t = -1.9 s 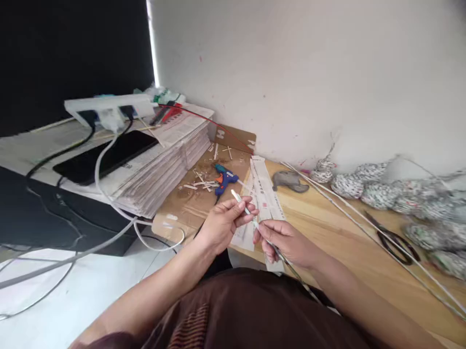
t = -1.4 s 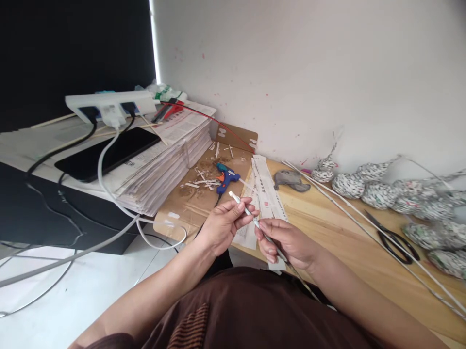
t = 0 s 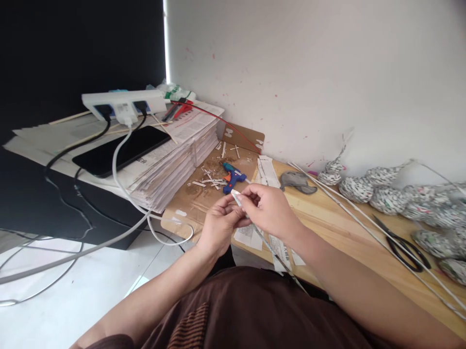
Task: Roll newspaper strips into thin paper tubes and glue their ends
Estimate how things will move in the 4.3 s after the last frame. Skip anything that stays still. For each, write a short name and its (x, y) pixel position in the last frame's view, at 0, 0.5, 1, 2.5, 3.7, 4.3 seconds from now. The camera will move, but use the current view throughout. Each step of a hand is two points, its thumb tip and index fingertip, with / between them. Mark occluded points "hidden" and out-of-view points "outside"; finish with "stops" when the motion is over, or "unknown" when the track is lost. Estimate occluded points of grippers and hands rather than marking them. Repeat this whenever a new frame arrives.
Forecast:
rolled newspaper tube: (277, 256) (271, 256) (260, 256) (261, 249) stops
blue hot glue gun: (234, 174) (234, 174) (233, 174) (277, 190) (279, 205) (277, 204)
left hand: (248, 206)/(243, 195) (240, 208)/(234, 207) (223, 210)/(217, 211) (230, 196)/(228, 193) (235, 196)/(233, 191) (232, 197)/(228, 193)
right hand: (238, 196)/(241, 202) (232, 198)/(234, 203) (224, 179)/(235, 196) (275, 201)/(267, 202) (267, 221)/(275, 238) (265, 218)/(269, 224)

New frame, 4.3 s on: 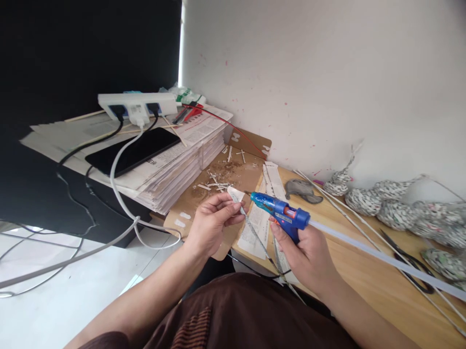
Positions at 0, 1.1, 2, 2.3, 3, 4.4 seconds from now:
rolled newspaper tube: (270, 259) (263, 260) (317, 257) (324, 263) (324, 263) (315, 271)
blue hot glue gun: (285, 214) (240, 179) stops
left hand: (240, 205)/(236, 199) (228, 206)/(222, 204) (264, 215)/(257, 211) (271, 218)/(263, 215) (272, 221)/(265, 216) (262, 224)/(260, 222)
right hand: (273, 228)/(276, 235) (239, 183)/(245, 200) (283, 231)/(279, 243) (287, 239)/(286, 243) (292, 238)/(291, 249) (276, 241)/(263, 229)

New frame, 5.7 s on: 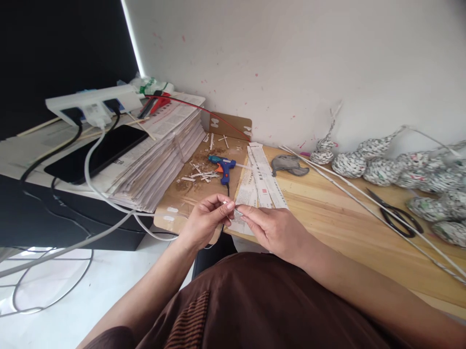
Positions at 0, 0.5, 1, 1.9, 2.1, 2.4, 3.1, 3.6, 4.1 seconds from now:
rolled newspaper tube: (285, 232) (342, 231) (463, 272) (447, 241) (426, 234) (410, 220) (412, 230) (407, 229) (407, 229)
bunch of newspaper strips: (260, 185) (260, 185) (260, 185) (260, 185) (260, 185) (260, 185) (260, 185) (260, 185) (267, 196)
left hand: (233, 204)/(232, 207) (239, 200)/(235, 201) (252, 200)/(242, 198) (233, 188)/(229, 187) (232, 191)/(226, 188) (232, 192)/(226, 190) (236, 193)/(229, 196) (250, 202)/(251, 212) (226, 200)/(224, 195)
right hand: (248, 220)/(236, 209) (269, 223)/(260, 217) (301, 236)/(291, 230) (358, 203)/(347, 199) (357, 199)/(348, 197) (350, 192)/(345, 193) (356, 202)/(351, 201) (286, 200)/(287, 198) (281, 190)/(285, 189)

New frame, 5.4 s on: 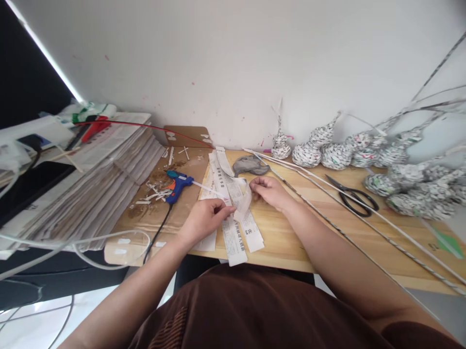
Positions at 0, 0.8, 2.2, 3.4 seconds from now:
single long newspaper strip: (241, 194) (247, 198) (253, 160) (256, 161)
bunch of newspaper strips: (234, 219) (236, 204) (240, 205) (237, 208)
left hand: (233, 209)/(227, 219) (237, 177)/(233, 176) (244, 181)/(241, 182) (232, 160)/(228, 158)
right hand: (251, 184)/(250, 187) (247, 196)/(247, 193) (282, 155)/(279, 163) (300, 151)/(296, 155)

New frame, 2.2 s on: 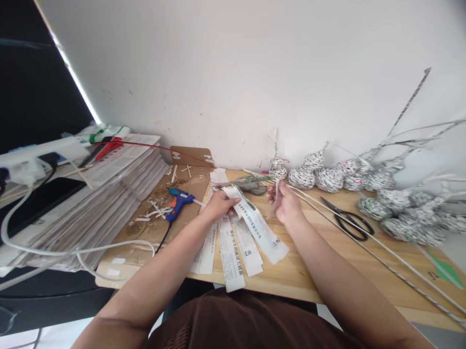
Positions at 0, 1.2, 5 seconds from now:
single long newspaper strip: (251, 181) (255, 182) (223, 254)
bunch of newspaper strips: (239, 225) (235, 228) (244, 244)
left hand: (242, 200)/(240, 202) (232, 180)/(228, 178) unknown
right hand: (279, 178)/(276, 185) (294, 175)/(291, 178) (269, 194)/(270, 192)

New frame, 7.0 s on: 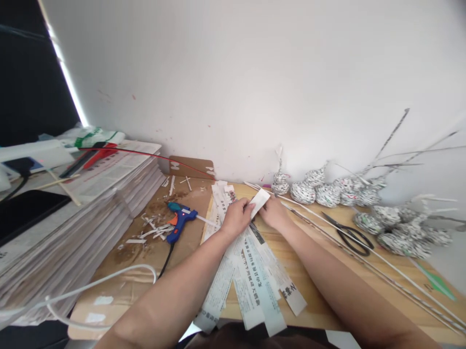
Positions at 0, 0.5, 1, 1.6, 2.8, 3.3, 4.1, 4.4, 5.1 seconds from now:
single long newspaper strip: (229, 257) (226, 255) (224, 248) (230, 254) (224, 261) (226, 255) (227, 250) (228, 254) (235, 255)
bunch of newspaper strips: (249, 257) (248, 256) (246, 250) (250, 256) (245, 270) (245, 284) (244, 264) (243, 267) (246, 274)
left hand: (254, 205)/(252, 212) (246, 194)/(246, 199) (239, 186)/(239, 190) (241, 186)/(239, 194) (244, 188)/(240, 194) (247, 190)/(243, 195) (247, 192)/(244, 195) (242, 191)/(238, 194) (254, 202)/(251, 202)
right hand: (257, 204)/(256, 199) (244, 217)/(242, 210) (239, 207)/(239, 206) (256, 229)/(249, 227) (229, 244)/(234, 246) (222, 254)/(223, 259) (241, 234)/(234, 233) (233, 224)/(228, 221) (253, 200)/(258, 207)

